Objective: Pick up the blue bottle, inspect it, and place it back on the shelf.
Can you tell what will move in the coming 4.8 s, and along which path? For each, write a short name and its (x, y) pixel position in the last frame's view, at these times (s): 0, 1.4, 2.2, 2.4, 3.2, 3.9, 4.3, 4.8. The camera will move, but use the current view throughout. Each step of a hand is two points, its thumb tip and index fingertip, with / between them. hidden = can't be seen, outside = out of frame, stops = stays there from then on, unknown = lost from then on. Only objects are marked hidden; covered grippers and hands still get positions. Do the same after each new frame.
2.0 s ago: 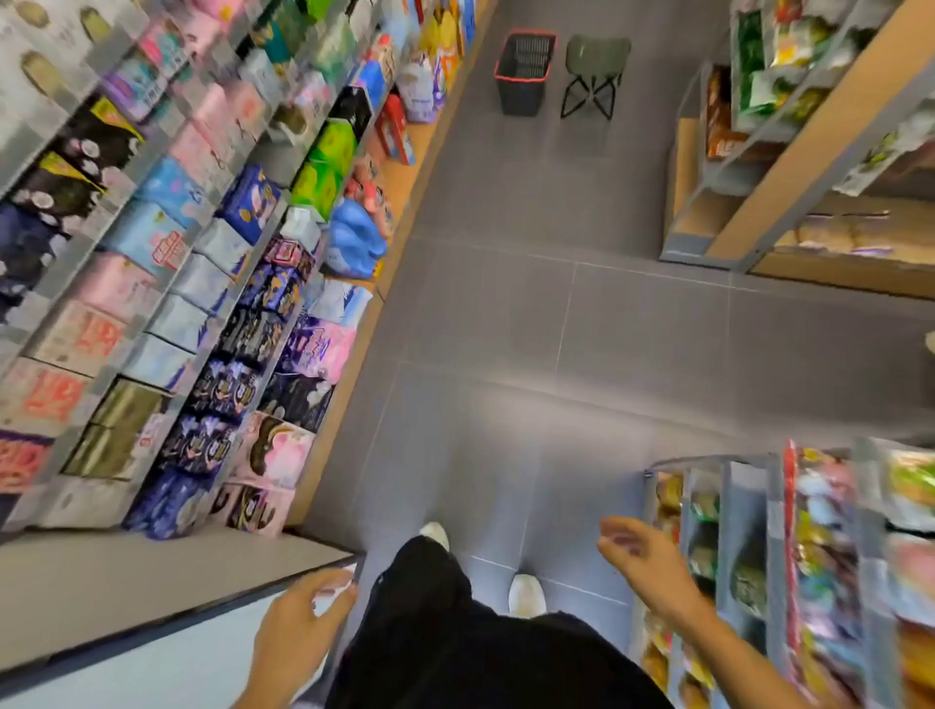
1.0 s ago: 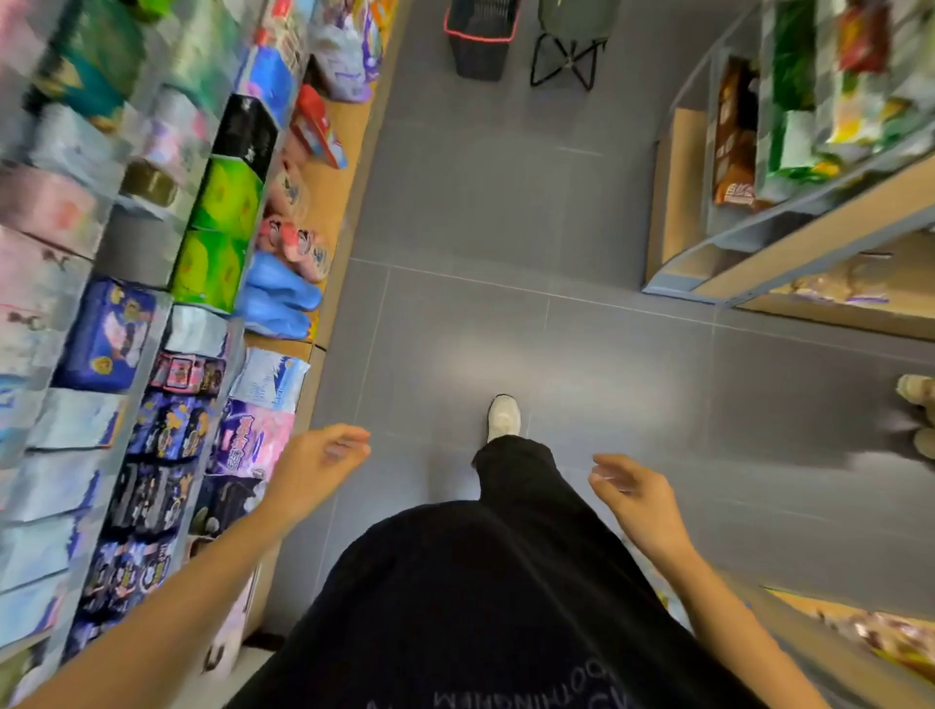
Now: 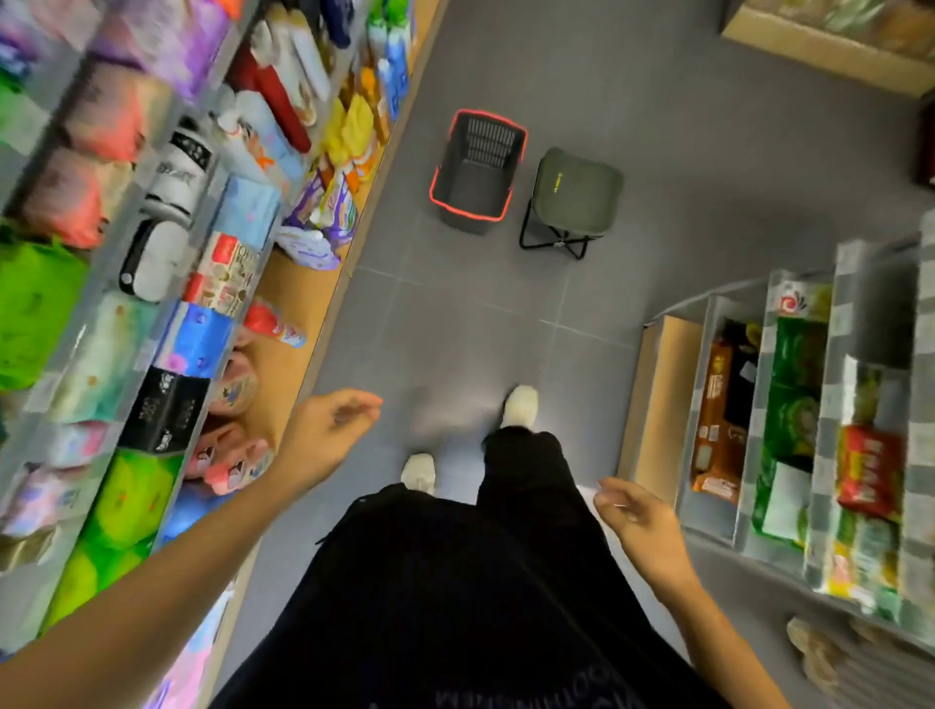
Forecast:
small blue bottle with white cap: (387, 86) (387, 86) (387, 86) (390, 89) (438, 78) (462, 83) (476, 94) (473, 101)
left hand: (371, 419)/(379, 411) outside (420, 90)/(418, 86) (413, 98)/(410, 97) (449, 79)/(431, 73) (477, 79)/(453, 71) (487, 85)/(468, 82) (485, 108)/(463, 94)
right hand: (598, 500)/(596, 485) outside (398, 75)/(377, 72) (390, 76)/(375, 79) (437, 50)/(427, 38) (467, 52)/(462, 40) (468, 51)/(463, 52) (462, 68)/(466, 69)

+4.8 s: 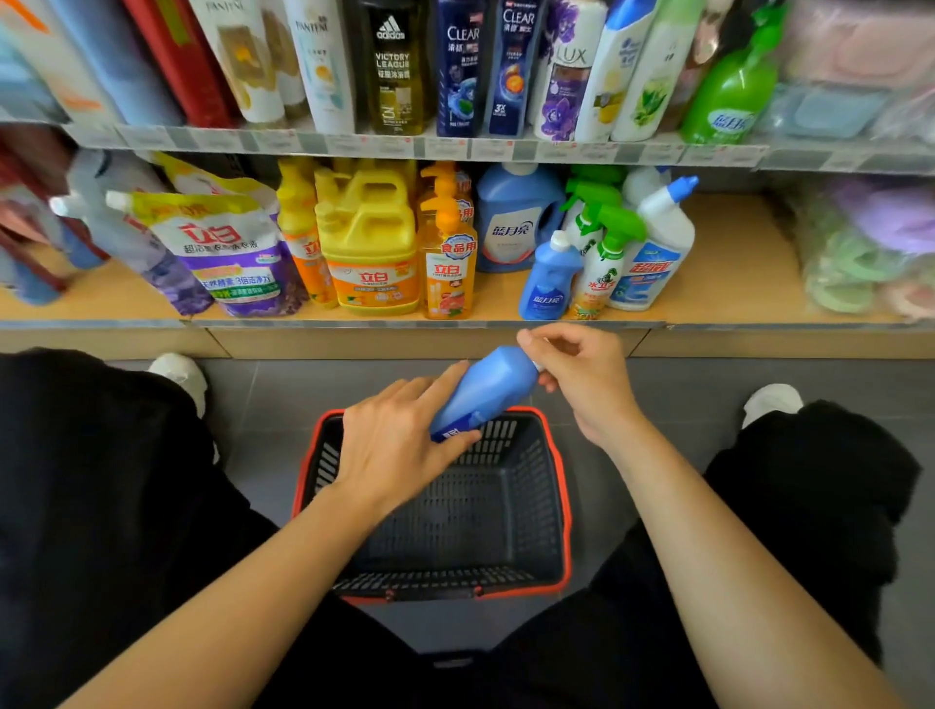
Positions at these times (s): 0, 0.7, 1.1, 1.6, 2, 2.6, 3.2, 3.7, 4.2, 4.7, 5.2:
small blue bottle with white cap: (475, 398) (441, 408) (446, 361) (462, 384) (456, 388) (470, 400) (495, 367) (482, 394) (478, 408) (480, 416) (469, 400)
left hand: (474, 434)/(461, 361) (454, 411)/(458, 382) (440, 369)/(432, 336) (461, 384)/(456, 358) (455, 390)/(461, 356) (444, 401)/(459, 377) (459, 437)/(455, 409) (459, 422)/(451, 373) (431, 367)/(439, 355) (442, 381)/(443, 352) (457, 400)/(456, 339)
right hand: (524, 335)/(523, 344) (510, 349)/(506, 329) (452, 434)/(476, 341) (471, 418)/(480, 358) (461, 414)/(469, 361) (473, 413)/(475, 365) (533, 348)/(528, 328) (485, 418)/(488, 347) (470, 430)/(475, 373) (473, 432)/(479, 381) (483, 399)/(481, 359)

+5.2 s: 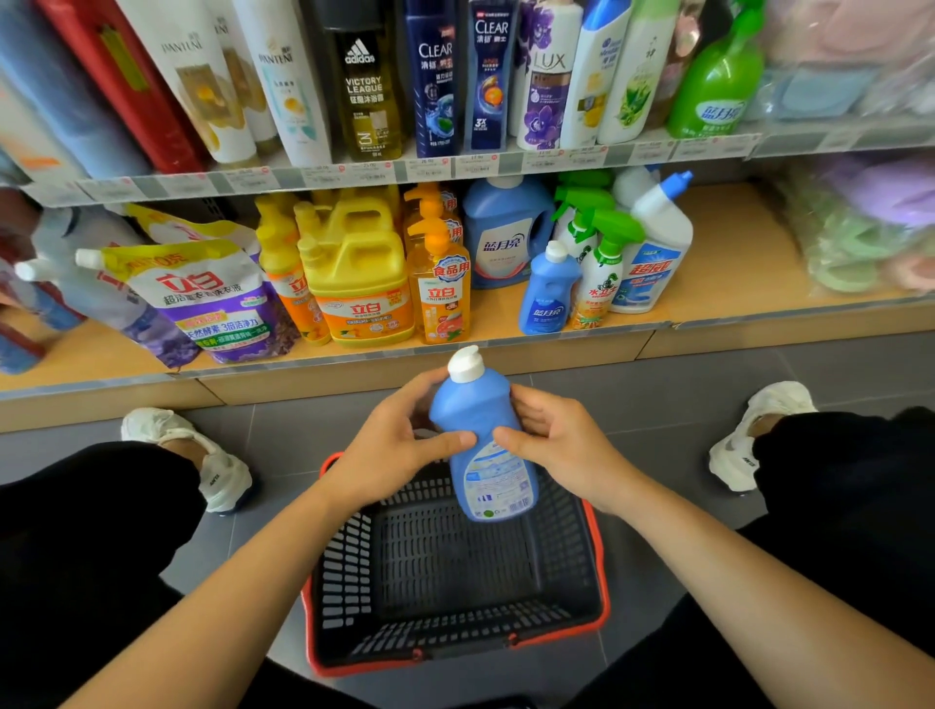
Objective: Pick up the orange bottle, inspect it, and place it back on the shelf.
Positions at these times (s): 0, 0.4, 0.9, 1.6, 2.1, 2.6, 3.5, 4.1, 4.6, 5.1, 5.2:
small blue bottle with white cap: (484, 439) (439, 354) (452, 390) stops
small blue bottle with white cap: (549, 289) (545, 284) (541, 285) (507, 318) (479, 356) (476, 380) (489, 364) (494, 374) (488, 384) stops
left hand: (470, 436)/(462, 370) (446, 367)/(433, 316) (452, 410)/(441, 376) (486, 363)/(472, 299) (488, 393)/(483, 333) (491, 404)/(482, 368) (504, 402)/(479, 350) (503, 396)/(502, 350) (506, 396)/(492, 355) (505, 384)/(495, 360) (506, 383)/(497, 360)
right hand: (498, 432)/(490, 388) (549, 316)/(556, 276) (547, 279)/(558, 247) (536, 279)/(532, 266) (513, 318)/(513, 302) (514, 323)/(505, 320) (515, 320)/(516, 321) (534, 298)/(513, 301) (546, 294)/(523, 294) (544, 298)/(528, 288) (548, 288)/(530, 286)

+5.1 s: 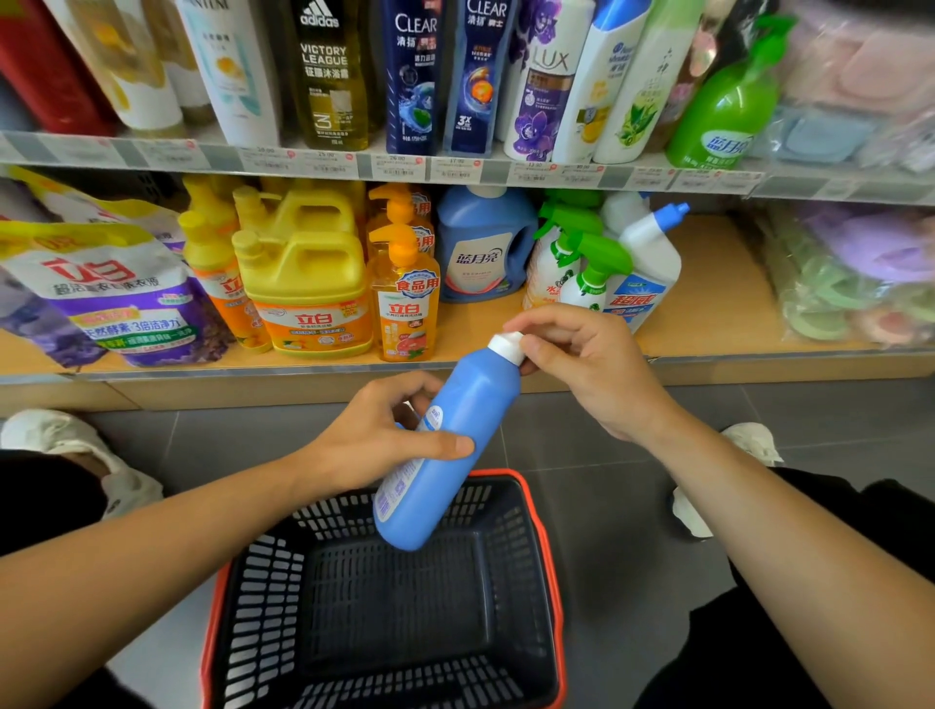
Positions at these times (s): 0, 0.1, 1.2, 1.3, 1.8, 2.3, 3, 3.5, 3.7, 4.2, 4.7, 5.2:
small blue bottle with white cap: (449, 444) (450, 445) (450, 328) (456, 335) (471, 389) (441, 382) (446, 373) (442, 361) (430, 344) (465, 346) (474, 406) (465, 438)
orange pump bottle of dish soap: (406, 300) (406, 300) (406, 300) (406, 300) (406, 300) (406, 300) (406, 300) (406, 300) (406, 300) (406, 300) (406, 300) (400, 265)
left hand: (469, 445)/(459, 407) (470, 445)/(462, 407) (437, 365)/(451, 332) (441, 357)/(454, 341) (445, 391)/(448, 332) (453, 402)/(453, 334) (446, 389)/(446, 328) (431, 343)/(427, 312) (405, 319)/(391, 281) (400, 350)/(393, 343) (410, 254)/(389, 218) (413, 268)/(406, 260)
right hand: (523, 341)/(505, 327) (529, 330)/(508, 324) (451, 415)/(486, 334) (444, 417)/(486, 328) (483, 388)/(480, 332) (481, 387)/(450, 343) (505, 360)/(505, 343) (476, 410)/(484, 358) (467, 444)/(465, 394) (508, 370)/(523, 337) (468, 405)/(478, 369) (470, 433)/(469, 404)

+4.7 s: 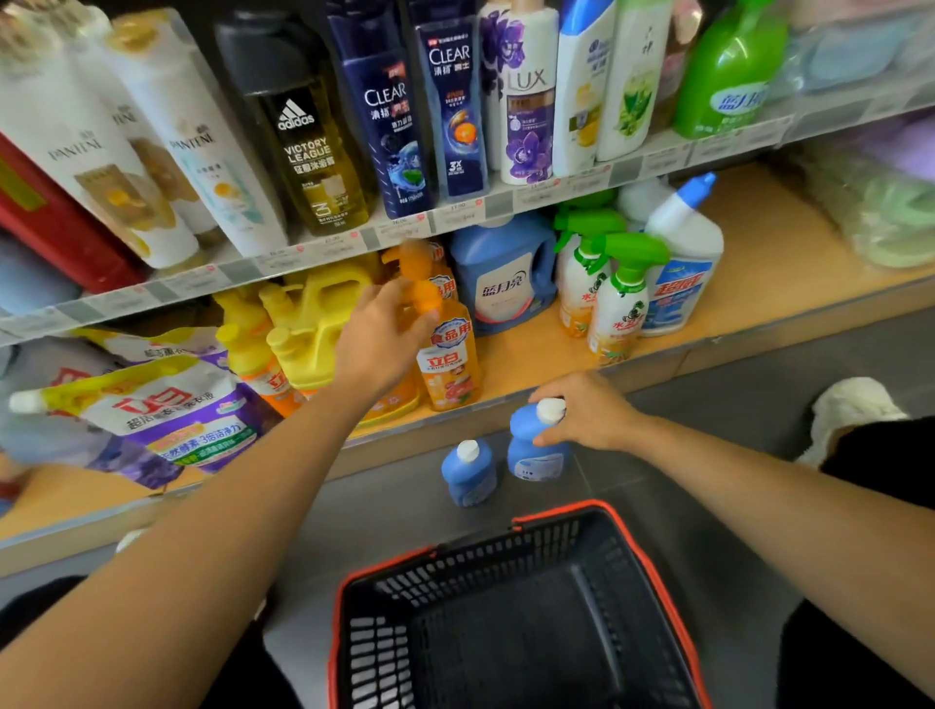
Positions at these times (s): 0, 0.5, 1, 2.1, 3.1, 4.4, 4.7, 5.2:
small blue bottle with white cap: (538, 441) (532, 470) (551, 529) stops
orange pump bottle of dish soap: (446, 351) (425, 353) (458, 409) (502, 609) hidden (464, 595) (531, 545) (575, 440)
left hand: (435, 309)/(405, 278) (441, 323)/(433, 315) (442, 320)/(449, 305) (465, 422)/(466, 358) (431, 359)/(442, 293) (429, 369)/(432, 304) (469, 433)/(454, 353) (547, 520)/(507, 454)
right hand: (532, 444)/(531, 402) (540, 468)/(532, 436) (491, 403)/(500, 314) (511, 484)/(485, 372) (517, 447)/(478, 388) (517, 425)/(504, 349) (529, 412)/(519, 345) (573, 350)/(566, 330)

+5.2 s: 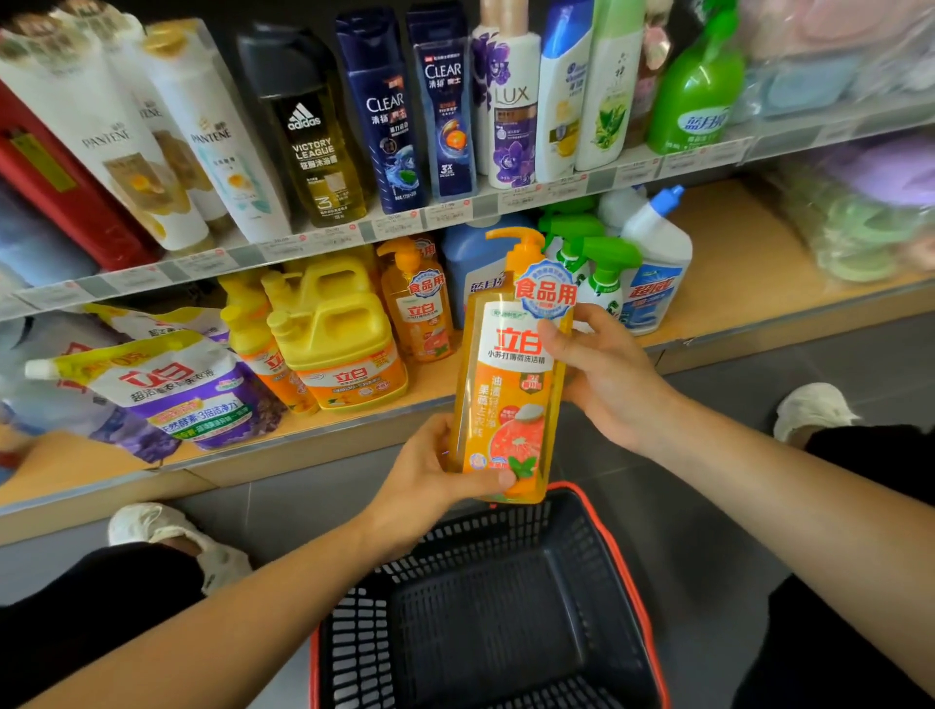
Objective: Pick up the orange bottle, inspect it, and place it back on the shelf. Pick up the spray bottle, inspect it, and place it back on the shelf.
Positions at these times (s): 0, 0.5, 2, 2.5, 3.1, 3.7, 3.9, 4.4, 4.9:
orange pump bottle of dish soap: (513, 374) (500, 407) (493, 409) (511, 398) (519, 386) (513, 363) (490, 377) (369, 436) (355, 472)
left hand: (513, 482)/(483, 430) (481, 428)/(445, 372) (458, 374)/(461, 341) (452, 397)/(461, 367) (443, 403)/(438, 380) (482, 422)/(477, 416) (435, 421)/(431, 412) (275, 439)/(268, 413) (361, 457)/(348, 435)
right hand: (540, 332)/(539, 318) (530, 371)/(562, 315) (498, 460)/(505, 368) (499, 438)/(518, 354) (509, 400)/(525, 347) (563, 317)/(572, 272) (549, 341)/(545, 306) (439, 455)/(428, 400) (454, 447)/(448, 437)

